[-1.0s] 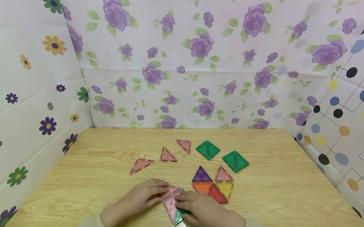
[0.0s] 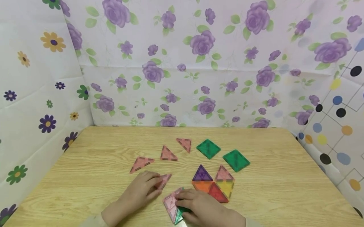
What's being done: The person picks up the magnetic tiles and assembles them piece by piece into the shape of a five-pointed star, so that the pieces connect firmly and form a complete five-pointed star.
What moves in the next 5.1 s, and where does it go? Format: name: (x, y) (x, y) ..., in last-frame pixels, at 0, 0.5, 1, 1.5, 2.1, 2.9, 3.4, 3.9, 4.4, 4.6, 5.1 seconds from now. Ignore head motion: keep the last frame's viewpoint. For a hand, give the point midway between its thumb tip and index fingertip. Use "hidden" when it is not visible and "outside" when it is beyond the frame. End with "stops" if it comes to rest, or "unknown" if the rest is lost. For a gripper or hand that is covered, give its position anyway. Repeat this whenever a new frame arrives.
pink triangular magnetic tile: (185, 144) (185, 144) (185, 144) (185, 144) (184, 143) (184, 147) (181, 149) (179, 152) stops
left hand: (161, 183) (164, 167) (170, 155) (170, 152) (169, 153) (171, 155) (174, 156) (175, 155) (173, 151) (172, 151) (160, 154)
right hand: (175, 206) (177, 196) (182, 162) (187, 145) (185, 145) (184, 152) (182, 156) (181, 158) (180, 154) (179, 151) (171, 160)

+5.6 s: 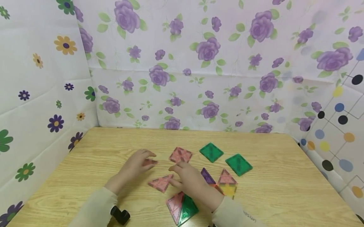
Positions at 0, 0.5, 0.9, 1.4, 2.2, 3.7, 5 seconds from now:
pink triangular magnetic tile: (162, 183) (160, 184) (159, 184) (160, 184) (166, 184) (169, 181) (171, 179)
pink triangular magnetic tile: (147, 163) (146, 164) (146, 164) (149, 166) (154, 170) (163, 175) (162, 177)
left hand: (154, 159) (149, 161) (148, 163) (150, 165) (154, 169) (163, 174) (165, 166)
right hand: (168, 174) (164, 180) (162, 183) (163, 184) (169, 183) (171, 178) (171, 175)

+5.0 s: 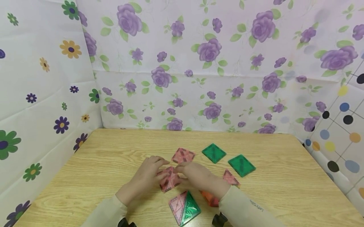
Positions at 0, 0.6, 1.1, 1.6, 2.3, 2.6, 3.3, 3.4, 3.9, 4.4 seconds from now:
multicolored five-triangle magnetic tile assembly: (216, 194) (216, 194) (216, 194) (216, 194) (216, 194) (221, 186) stops
left hand: (168, 167) (176, 161) (192, 165) (200, 175) (208, 186) (209, 190) stops
right hand: (173, 175) (184, 167) (199, 166) (211, 171) (224, 177) (229, 179) (227, 184) stops

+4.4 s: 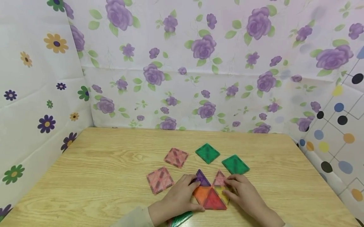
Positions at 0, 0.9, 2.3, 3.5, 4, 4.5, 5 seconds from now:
left hand: (200, 192) (194, 187) (196, 185) (191, 175) (190, 172) stops
right hand: (220, 185) (223, 185) (226, 183) (223, 182) (225, 178) stops

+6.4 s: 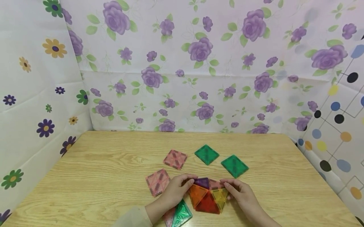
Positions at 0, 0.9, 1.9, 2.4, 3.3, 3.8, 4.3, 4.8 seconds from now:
left hand: (194, 176) (197, 182) (198, 185) (198, 184) (191, 160) (195, 149) (199, 150) (202, 155)
right hand: (219, 179) (215, 183) (213, 187) (213, 187) (213, 166) (211, 150) stops

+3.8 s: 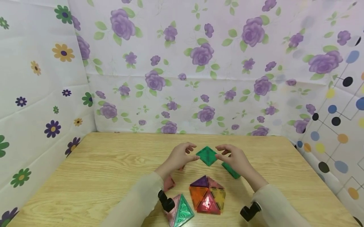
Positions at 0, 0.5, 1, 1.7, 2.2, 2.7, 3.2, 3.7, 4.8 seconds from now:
green diamond of magnetic tiles: (208, 156) (208, 156) (208, 155) (208, 156) (208, 155) (208, 153) (203, 159) (210, 164) (217, 173)
left hand: (196, 150) (200, 151) (203, 156) (203, 157) (204, 154) (199, 146) (193, 151) (199, 154) (210, 162)
right hand: (213, 151) (213, 149) (212, 151) (210, 151) (212, 149) (212, 147) (209, 150) (216, 156) (223, 171)

